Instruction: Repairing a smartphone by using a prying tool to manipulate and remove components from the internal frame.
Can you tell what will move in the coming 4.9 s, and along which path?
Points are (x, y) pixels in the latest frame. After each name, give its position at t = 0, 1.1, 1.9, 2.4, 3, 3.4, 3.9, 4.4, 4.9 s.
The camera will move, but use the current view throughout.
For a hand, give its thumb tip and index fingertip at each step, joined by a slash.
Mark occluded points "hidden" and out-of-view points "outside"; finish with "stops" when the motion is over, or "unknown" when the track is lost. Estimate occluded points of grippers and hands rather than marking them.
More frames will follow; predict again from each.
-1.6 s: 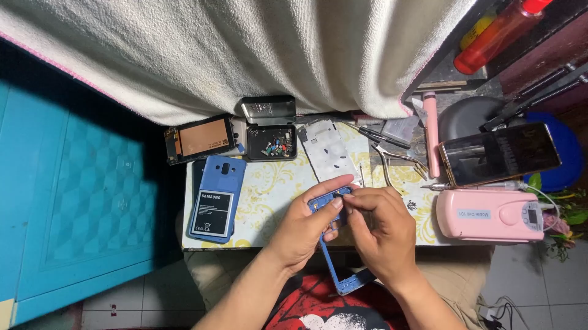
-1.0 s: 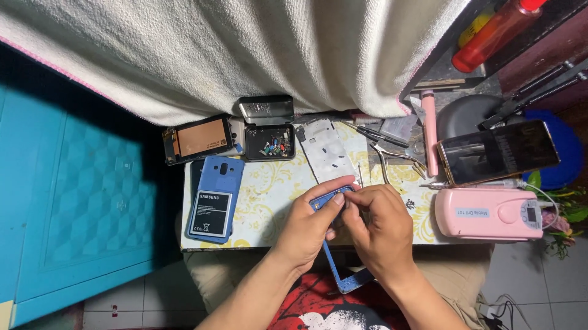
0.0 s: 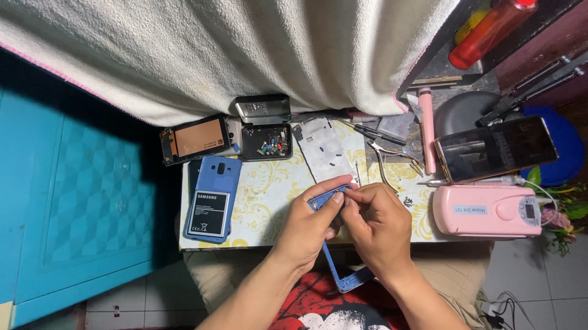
blue phone mid-frame: (344, 238) (345, 238) (340, 227) (343, 230) (337, 234) (382, 233) (361, 241) (316, 224) (301, 204)
left hand: (344, 195)/(352, 179) (347, 194)/(354, 179) (335, 179)/(329, 176) (328, 177)/(329, 186) (327, 156)/(328, 161) (350, 209)/(366, 198) (357, 320)/(335, 166) (343, 296)/(303, 182) (257, 242)/(320, 160)
right hand: (350, 200)/(351, 197) (353, 200)/(354, 197) (363, 207)/(356, 209) (359, 211)/(354, 213) (355, 215)/(349, 216) (408, 210)/(401, 217) (374, 209)/(369, 222) (356, 213)/(344, 195) (352, 211)/(346, 201)

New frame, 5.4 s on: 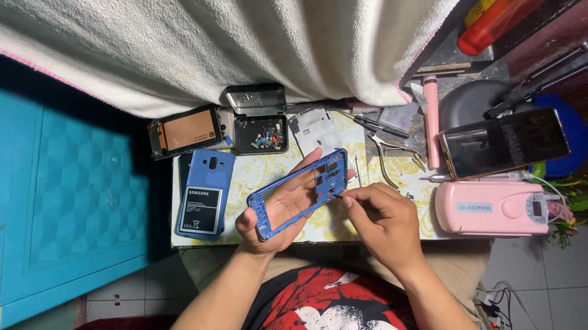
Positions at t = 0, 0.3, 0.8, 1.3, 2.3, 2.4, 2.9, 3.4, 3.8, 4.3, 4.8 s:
blue phone mid-frame: (299, 193) (301, 193) (303, 192) (306, 197) (309, 195) (310, 194) (313, 189) (315, 194) (314, 195) (314, 197) (309, 195)
small metal prying tool: (342, 198) (341, 204) (343, 209) (340, 208) (362, 195) (360, 191) (355, 198) stops
left hand: (250, 214)/(322, 154) (250, 203)/(324, 153) (250, 202)/(327, 154) (243, 213)/(330, 160) (256, 216)/(334, 156) (258, 213)/(337, 156) (262, 202)/(339, 154) (262, 222)/(340, 152) (266, 222)/(336, 144) (267, 220)/(337, 145) (250, 192)/(330, 141)
right hand: (348, 200)/(344, 199) (347, 203)/(347, 214) (341, 209)/(335, 194) (343, 204)/(337, 201) (369, 205)/(365, 186) (368, 201)/(366, 195) (363, 205)/(369, 208) (362, 198)/(363, 205) (360, 198)/(366, 210) (362, 203)/(373, 221) (361, 200)/(363, 214)

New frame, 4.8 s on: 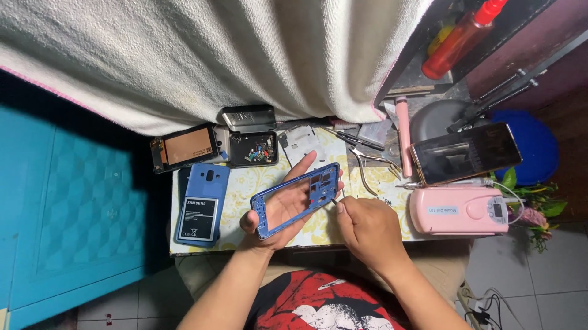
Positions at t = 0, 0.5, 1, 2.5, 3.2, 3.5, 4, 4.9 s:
blue phone mid-frame: (295, 200) (299, 202) (301, 208) (313, 206) (306, 201) (309, 201) stops
small metal prying tool: (335, 203) (349, 218) hidden hidden (357, 214) (347, 204) stops
left hand: (243, 197)/(314, 154) (241, 215)/(316, 158) (252, 230)/(323, 165) (267, 221)/(341, 169) (258, 218)/(332, 167) (262, 218)/(334, 168) (264, 217)/(336, 169) (267, 200)/(336, 171)
right hand: (342, 205)/(345, 219) (334, 209)/(352, 224) (338, 211)/(345, 216) (353, 214)/(357, 223) (364, 217)/(359, 219) (355, 213)/(353, 205) (358, 212)/(355, 206) (355, 215)/(351, 209)

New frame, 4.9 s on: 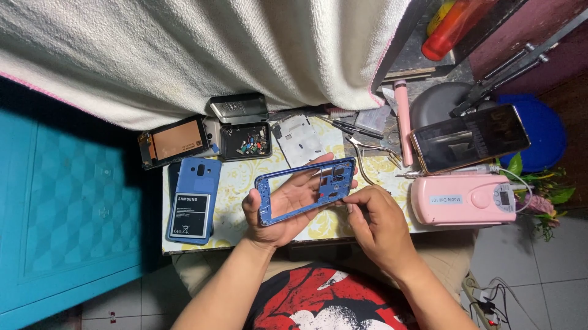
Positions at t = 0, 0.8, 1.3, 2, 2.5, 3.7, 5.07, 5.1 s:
blue phone mid-frame: (305, 191) (302, 196) (300, 195) (298, 191) (287, 185) (304, 195) stops
small metal prying tool: (345, 201) (351, 211) (344, 221) (333, 208) (391, 198) hidden (384, 198) (383, 197)
left hand: (256, 194)/(331, 161) (245, 201)/(330, 162) (241, 203)/(330, 159) (254, 225)/(325, 151) (238, 212)/(306, 142) (251, 225)/(328, 157) (251, 212)/(332, 159) (252, 213)/(332, 158)
right hand: (353, 208)/(348, 202) (343, 216)/(349, 202) (343, 214)/(340, 203) (336, 209)/(330, 204) (385, 196)/(401, 206) (342, 203)/(337, 203) (395, 202)/(390, 193) (394, 202)/(391, 195)

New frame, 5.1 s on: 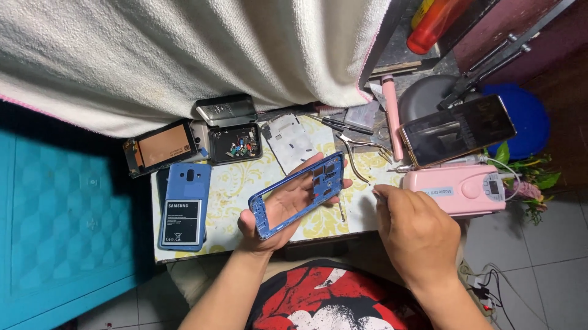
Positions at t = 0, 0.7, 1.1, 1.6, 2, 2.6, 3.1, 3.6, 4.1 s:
small metal prying tool: (376, 193) (332, 202) (332, 202) (327, 202) (338, 202) (343, 201) (347, 200) (340, 205) hidden
left hand: (243, 219)/(323, 158) (233, 221)/(322, 160) (239, 219)/(324, 158) (246, 203)/(323, 158) (242, 209)/(320, 157) (249, 213)/(331, 164) (240, 207)/(322, 161) (249, 207)/(328, 155) (250, 208)/(329, 160)
right hand: (386, 198)/(383, 191) (339, 204)/(336, 200) (338, 204)/(335, 202) (333, 203)/(334, 203) (335, 205)/(332, 193) (335, 204)/(334, 202) (353, 198)/(348, 193) (349, 207)/(345, 197) (333, 210)/(335, 203)

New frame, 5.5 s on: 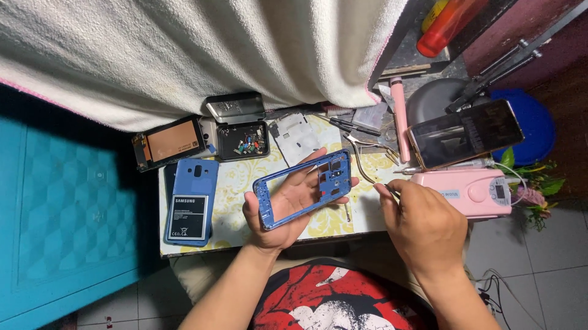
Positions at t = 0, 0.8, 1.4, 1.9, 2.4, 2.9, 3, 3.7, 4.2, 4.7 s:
blue phone mid-frame: (302, 189) (308, 181) (309, 174) (314, 175) (312, 171) (316, 164) (315, 165) (304, 165) (305, 166) (294, 162)
small metal prying tool: (391, 191) (330, 217) (287, 214) (291, 217) (289, 216) (300, 222) (302, 223) (318, 233) (320, 223) (383, 193)
left hand: (248, 195)/(325, 151) (252, 179)/(324, 141) (244, 164)/(316, 141) (257, 165)/(321, 142) (255, 163)/(313, 138) (261, 161)/(309, 136) (262, 166)/(305, 141) (264, 194)/(302, 147) (289, 202)/(309, 154) (250, 183)/(281, 131)
right hand: (383, 185)/(395, 193) (332, 218)/(326, 212) (296, 221)/(295, 214) (300, 221)/(296, 216) (297, 220)/(299, 220) (301, 215)/(302, 215) (304, 215)/(303, 214) (301, 228)/(301, 219) (318, 224)/(313, 228) (386, 204)/(380, 190)

